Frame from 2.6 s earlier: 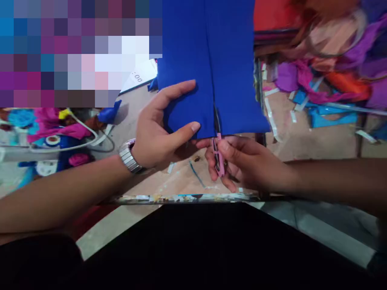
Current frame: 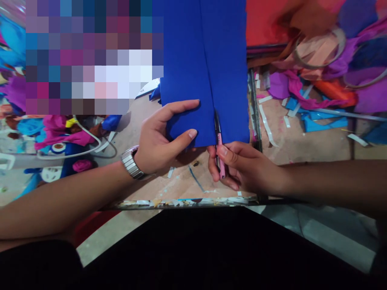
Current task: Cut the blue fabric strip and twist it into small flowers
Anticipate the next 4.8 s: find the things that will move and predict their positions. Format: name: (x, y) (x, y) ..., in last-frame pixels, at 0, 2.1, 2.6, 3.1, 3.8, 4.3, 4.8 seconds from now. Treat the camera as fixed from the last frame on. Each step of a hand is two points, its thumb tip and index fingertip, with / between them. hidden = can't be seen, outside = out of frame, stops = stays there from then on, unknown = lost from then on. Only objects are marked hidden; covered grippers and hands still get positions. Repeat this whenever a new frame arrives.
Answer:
blue fabric sheet: (205, 68) (210, 50) hidden (193, 8) (203, 9) (202, 12) (200, 19)
pink thread snips: (220, 147) (277, 140) outside hidden (214, 148) (237, 134) (286, 42)
small blue fabric scrap: hidden hidden hidden (214, 148) (223, 147) (231, 147) (270, 80)
left hand: (198, 134)/(195, 104) (152, 146)/(195, 95) (210, 146)/(189, 152) (192, 113)/(190, 116) (192, 114)/(190, 97) (191, 115)/(191, 97) (191, 117)/(193, 107)
right hand: (213, 147)/(216, 170) (239, 139)/(224, 124) unknown

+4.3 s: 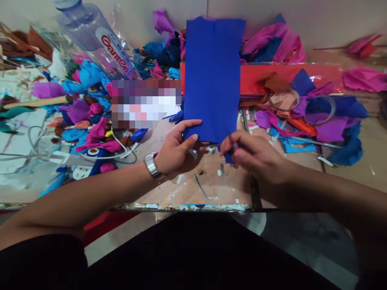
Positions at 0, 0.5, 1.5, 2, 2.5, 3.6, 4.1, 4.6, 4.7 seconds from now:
pink thread snips: (233, 147) (262, 96) (217, 169) (220, 162) (220, 164) (220, 166) stops
small blue fabric scrap: (229, 157) (255, 116) (241, 114) stops
left hand: (202, 135)/(201, 122) (201, 136)/(202, 129) (199, 138)/(200, 126) (201, 139)/(199, 128) (203, 140)/(202, 132) (205, 141)/(202, 136) stops
right hand: (230, 151)/(227, 152) (260, 107)/(257, 105) (214, 163)/(209, 175) (219, 158)/(209, 166) (218, 161)/(216, 171) (217, 161)/(216, 175) stops

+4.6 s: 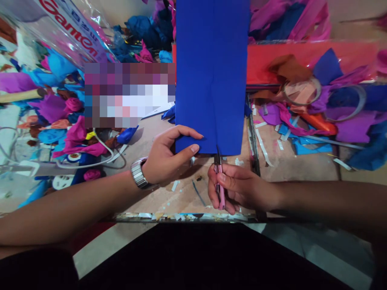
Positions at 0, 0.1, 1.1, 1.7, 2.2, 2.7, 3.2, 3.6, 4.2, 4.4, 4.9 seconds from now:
left hand: (202, 145)/(198, 138) (203, 146)/(199, 139) (201, 146)/(198, 138) (202, 146)/(198, 138) (203, 146)/(198, 139) (199, 143)/(195, 137) (198, 145)/(196, 137) (201, 149)/(198, 141) (202, 151)/(199, 143) (203, 151)/(199, 144) (204, 154)/(200, 146)
right hand: (215, 174)/(218, 187) (216, 173)/(217, 186) (216, 174)/(217, 190) (216, 175)/(218, 188) (218, 175)/(218, 188) (218, 175)/(218, 187) (216, 175)/(216, 187) (219, 171)/(217, 182) stops

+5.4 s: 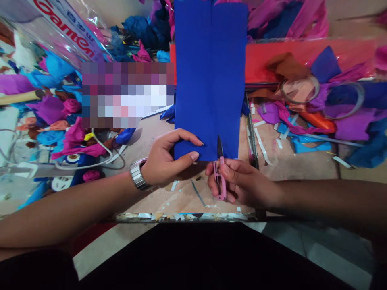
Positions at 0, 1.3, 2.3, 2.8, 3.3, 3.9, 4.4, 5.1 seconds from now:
left hand: (201, 154)/(198, 146) (201, 155)/(197, 147) (197, 144)/(198, 144) (196, 150)/(198, 148) stops

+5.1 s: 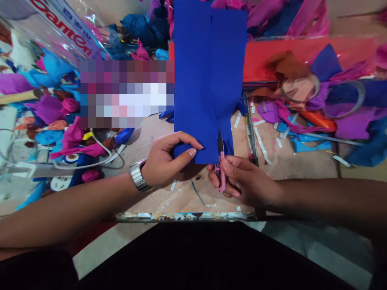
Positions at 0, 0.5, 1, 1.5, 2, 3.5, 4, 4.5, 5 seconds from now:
blue fabric sheet: (209, 84) (209, 84) (210, 86) (210, 86) (211, 88) (212, 91) stops
left hand: (197, 150)/(199, 148) (197, 152)/(199, 150) (199, 154)/(199, 152) (199, 155)/(199, 152) (198, 157)/(200, 151) (196, 160)/(201, 155) (199, 156)/(202, 144) (201, 149)/(200, 142) (201, 149)/(201, 144)
right hand: (218, 160)/(212, 174) (218, 159)/(213, 176) (219, 158)/(218, 177) (218, 159)/(217, 175) (220, 158)/(221, 179) stops

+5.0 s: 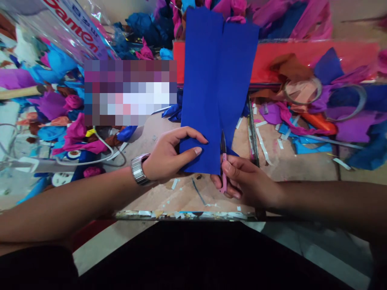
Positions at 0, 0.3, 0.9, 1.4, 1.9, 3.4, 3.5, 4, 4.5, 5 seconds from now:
blue fabric sheet: (217, 93) (217, 92) (219, 97) (219, 100) (220, 101) (219, 99) (218, 99) (220, 102) (221, 103) (223, 108)
left hand: (203, 149)/(204, 143) (204, 150)/(203, 143) (205, 154)/(205, 148) (204, 157)/(204, 154) (202, 157)/(204, 154) (203, 155)/(202, 153) (203, 155)/(203, 153) (204, 159)/(203, 157) (204, 159)/(204, 158) (205, 165)/(205, 162)

